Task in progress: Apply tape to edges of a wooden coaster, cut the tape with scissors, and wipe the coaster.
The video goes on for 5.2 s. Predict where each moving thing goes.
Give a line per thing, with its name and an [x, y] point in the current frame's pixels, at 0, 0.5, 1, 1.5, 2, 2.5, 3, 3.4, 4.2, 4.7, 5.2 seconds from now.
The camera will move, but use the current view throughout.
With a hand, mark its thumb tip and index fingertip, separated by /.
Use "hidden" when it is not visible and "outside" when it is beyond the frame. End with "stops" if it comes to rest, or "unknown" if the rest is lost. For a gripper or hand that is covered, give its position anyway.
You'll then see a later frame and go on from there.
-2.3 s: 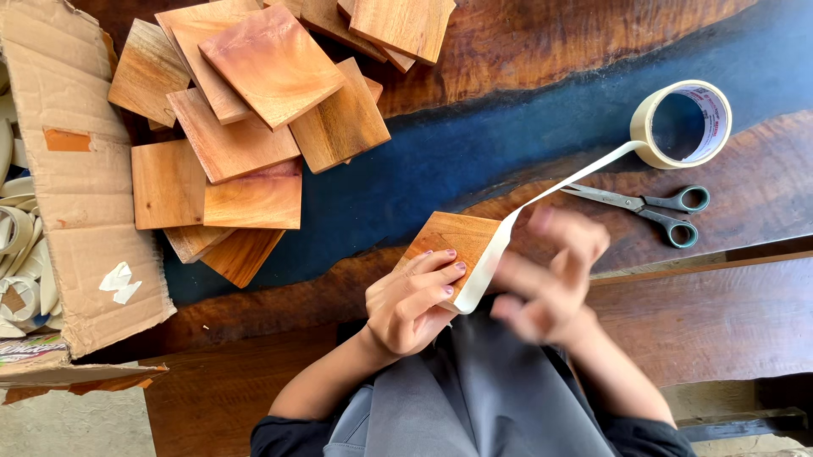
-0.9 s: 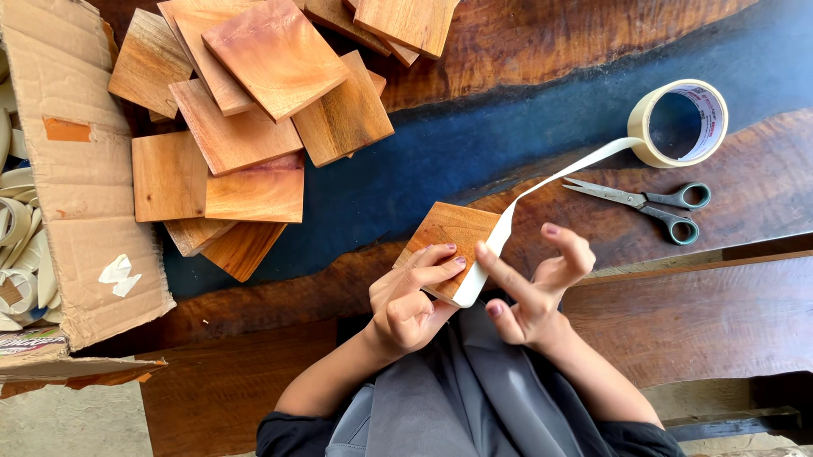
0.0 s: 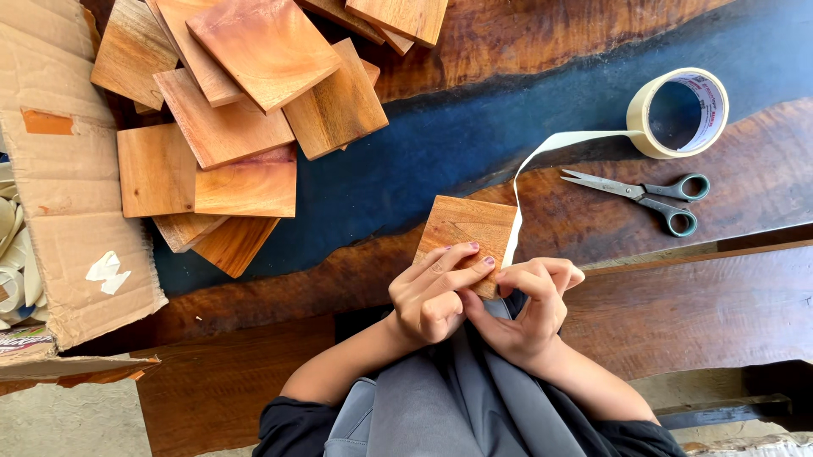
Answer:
square wooden coaster: [465, 244] [466, 247] [468, 249] [462, 250] [469, 240] [478, 232] [479, 233] [478, 233] [481, 245] [448, 235] [444, 254]
roll of masking tape: [677, 113] [677, 113] [677, 113] [677, 113] [677, 113] [677, 113] [677, 113] [677, 113] [677, 113] [645, 141] [610, 158]
left hand: [477, 279]/[458, 303] [492, 283]/[459, 307] [497, 282]/[452, 306] [486, 279]/[447, 307] [447, 239]/[413, 227] [432, 228]/[443, 205] [420, 217]/[425, 202] [429, 215]/[424, 192] [489, 247]/[497, 194] [451, 242]/[479, 229] [467, 290]/[477, 289]
right hand: [463, 289]/[498, 278] [488, 293]/[501, 290] [484, 285]/[520, 269] [516, 204]/[553, 202] [483, 246]/[529, 203] [512, 218]/[557, 213] [510, 221]/[559, 221] [509, 225]/[560, 224] [500, 242]/[561, 221] [553, 201]/[574, 188] [547, 230]/[592, 203]

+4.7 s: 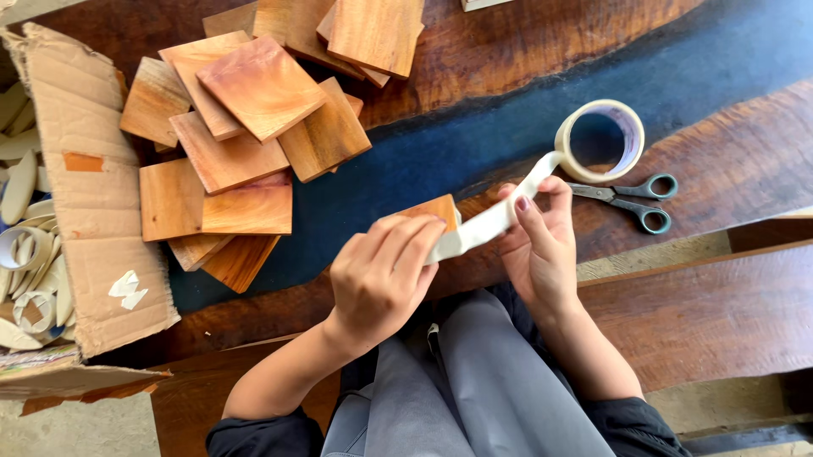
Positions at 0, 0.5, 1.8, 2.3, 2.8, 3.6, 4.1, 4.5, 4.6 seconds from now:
square wooden coaster: [419, 232] [418, 250] [429, 266] [428, 266] [426, 266] [425, 269] [421, 268] [427, 279] [428, 281]
roll of masking tape: [600, 141] [569, 158] [540, 164] stops
left hand: [424, 239]/[446, 224] [440, 282]/[449, 281] [454, 303]/[457, 303] [454, 303]/[457, 303] [448, 301]/[455, 303] [446, 295]/[439, 295] [445, 296]/[447, 301] [444, 312]/[454, 314] [443, 315]/[454, 317]
right hand: [524, 202]/[543, 189] [519, 228]/[560, 201] [476, 233]/[525, 194] [475, 233]/[524, 198] [473, 233]/[519, 200] [520, 308]/[496, 247] [491, 326]/[458, 301] [502, 306]/[470, 279] [503, 300]/[473, 273]

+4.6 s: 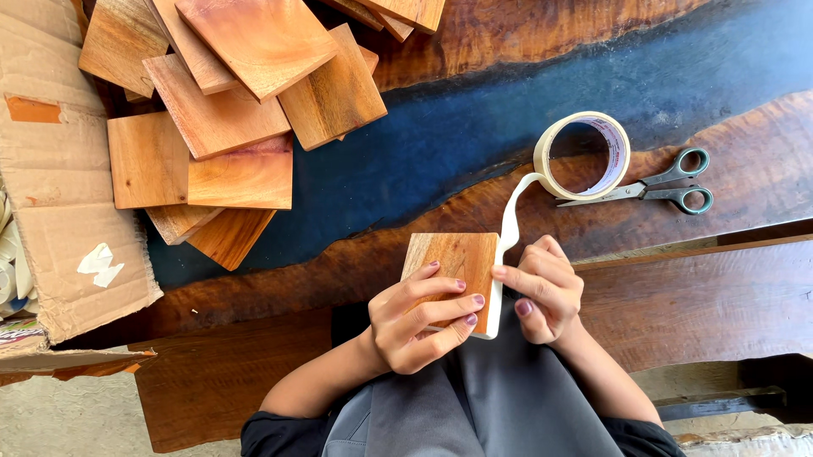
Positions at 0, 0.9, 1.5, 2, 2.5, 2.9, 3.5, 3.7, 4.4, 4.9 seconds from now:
square wooden coaster: [450, 282] [455, 296] [456, 299] [456, 299] [457, 299] [454, 284] [464, 239] [460, 237] [417, 250] [427, 280]
roll of masking tape: [582, 156] [582, 156] [582, 156] [582, 156] [582, 156] [587, 161] [565, 177] [560, 178] [522, 168] [538, 171]
left hand: [466, 321]/[477, 323] [463, 327]/[469, 333] [467, 333]/[472, 338] [471, 332]/[474, 339] [468, 329]/[472, 338] [464, 327]/[465, 335] [463, 296]/[443, 278] [503, 292]/[446, 220] [388, 225]/[413, 213] [445, 339]/[438, 228]
right hand: [524, 302]/[492, 269] [508, 248]/[532, 216] [513, 245]/[541, 220] [513, 246]/[541, 224] [504, 270]/[532, 218] [519, 251]/[530, 209] [484, 263]/[561, 217] [481, 265]/[548, 229] [507, 237]/[481, 191] [526, 218]/[492, 198]

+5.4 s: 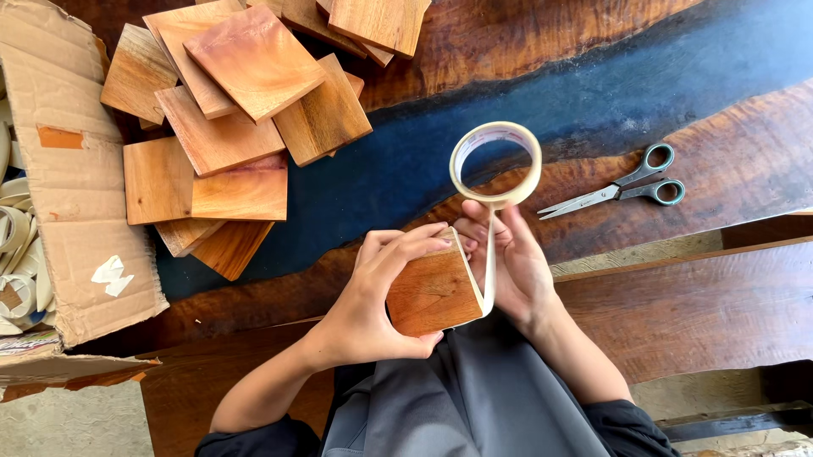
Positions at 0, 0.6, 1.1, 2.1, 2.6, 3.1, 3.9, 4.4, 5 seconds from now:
square wooden coaster: [432, 284] [425, 294] [424, 295] [410, 275] [414, 279] [406, 202] [406, 233] [403, 240] [414, 254]
roll of masking tape: [495, 164] [550, 167] [579, 177] [565, 125] [539, 168] [539, 171] [558, 156] [550, 141] [535, 157]
left hand: [440, 339]/[450, 245] [426, 353]/[445, 268] [420, 351]/[439, 260] [414, 332]/[424, 228] [420, 340]/[433, 222] [407, 259]/[428, 152] [402, 288]/[435, 192] [394, 295]/[427, 199] [403, 306]/[441, 220]
right hand: [511, 204]/[465, 205] [539, 221]/[526, 215] [593, 219]/[555, 156] [596, 152]/[599, 120] [486, 268]/[446, 251] [489, 182]/[470, 174] [478, 191]/[461, 190] [479, 196]/[468, 184] [478, 208]/[477, 213]

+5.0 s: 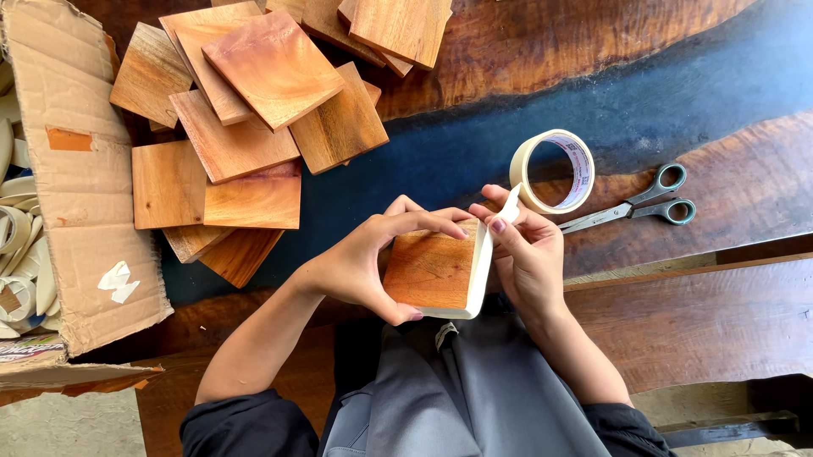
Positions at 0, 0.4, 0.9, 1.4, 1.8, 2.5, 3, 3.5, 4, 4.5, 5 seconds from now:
square wooden coaster: [434, 269] [451, 274] [457, 269] [457, 268] [459, 265] [458, 272] [462, 272] [458, 280] [455, 286] stops
roll of masking tape: [553, 173] [565, 166] [566, 156] [566, 155] [566, 154] [561, 155] [560, 156] [548, 157] [543, 160] stops
left hand: [421, 321]/[463, 236] [435, 321]/[479, 238] [451, 315]/[493, 273] [452, 316]/[495, 282] [454, 311]/[494, 303] [453, 316]/[490, 283] [454, 315]/[499, 306] [447, 323]/[492, 289] [440, 328]/[488, 271] stops
right hand: [493, 222]/[492, 226] [503, 221]/[509, 221] [507, 222]/[518, 221] [503, 219]/[513, 217] [502, 218]/[513, 217] [503, 224]/[513, 221] [501, 224]/[512, 220] [496, 232]/[507, 232] stops

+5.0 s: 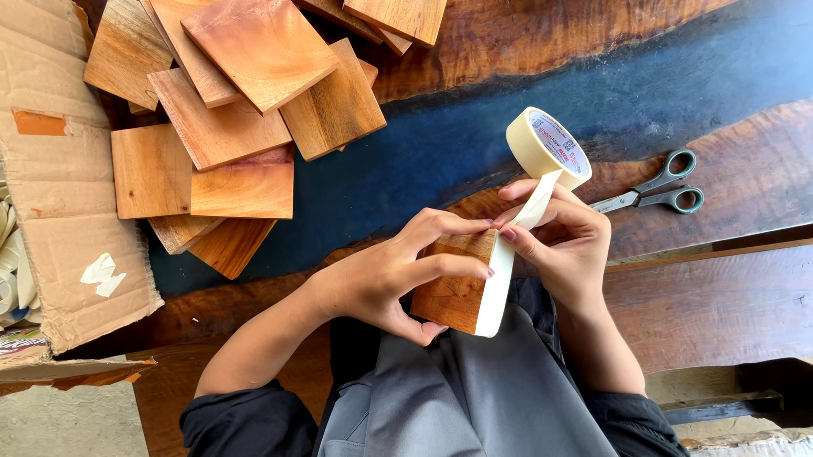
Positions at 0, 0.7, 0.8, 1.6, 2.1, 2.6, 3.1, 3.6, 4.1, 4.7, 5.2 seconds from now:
square wooden coaster: [457, 282] [452, 284] [452, 284] [455, 299] [455, 298] [454, 298] [455, 300] [454, 302] [455, 298] [464, 284] [468, 290]
left hand: [443, 324]/[491, 270] [441, 323]/[487, 276] [445, 327]/[482, 278] [441, 345]/[489, 289] [441, 343]/[490, 288] [443, 343]/[489, 286] [446, 349]/[489, 300] [441, 347]/[496, 254] [450, 346]/[497, 303] [454, 325]/[497, 326] [452, 338]/[495, 278]
right hand: [499, 227]/[511, 228] [491, 229]/[509, 234] [495, 226]/[505, 235] [506, 235]/[493, 243] [503, 231]/[495, 240] [499, 230]/[492, 238] [497, 234]/[493, 241] [496, 237]/[491, 242] [500, 233]/[495, 243] [509, 216]/[503, 225] [519, 213]/[505, 223]

